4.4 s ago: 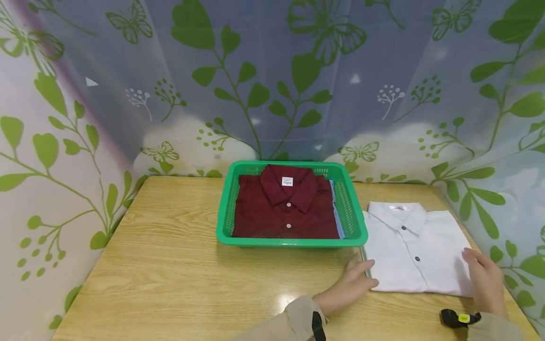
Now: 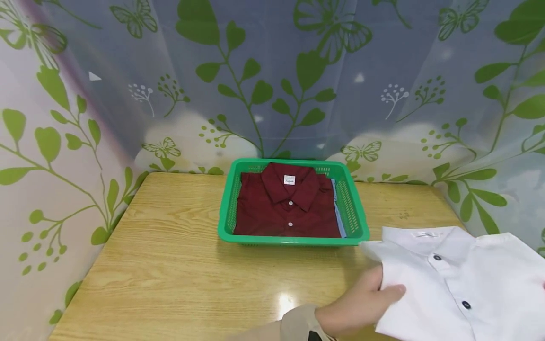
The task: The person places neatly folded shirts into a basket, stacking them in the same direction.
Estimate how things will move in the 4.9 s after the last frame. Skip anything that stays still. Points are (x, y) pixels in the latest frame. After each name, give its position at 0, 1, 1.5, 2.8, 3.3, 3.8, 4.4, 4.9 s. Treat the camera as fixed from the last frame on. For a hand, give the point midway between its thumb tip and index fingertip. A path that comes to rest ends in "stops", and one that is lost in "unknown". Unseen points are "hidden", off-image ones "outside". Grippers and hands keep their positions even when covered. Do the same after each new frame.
folded white shirt: (460, 287) (370, 219) (313, 195) (292, 202) stops
left hand: (401, 278) (309, 212) (265, 191) (255, 186) (253, 191) (253, 186) (268, 176) unknown

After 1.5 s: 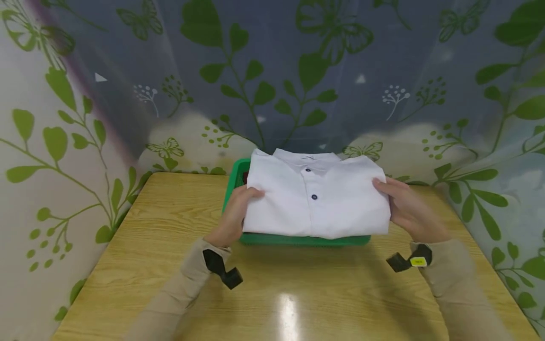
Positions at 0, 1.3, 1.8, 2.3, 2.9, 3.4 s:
folded white shirt: (315, 194) (294, 202) stops
left hand: (267, 190) (257, 186) (255, 191) (255, 186) (271, 176) unknown

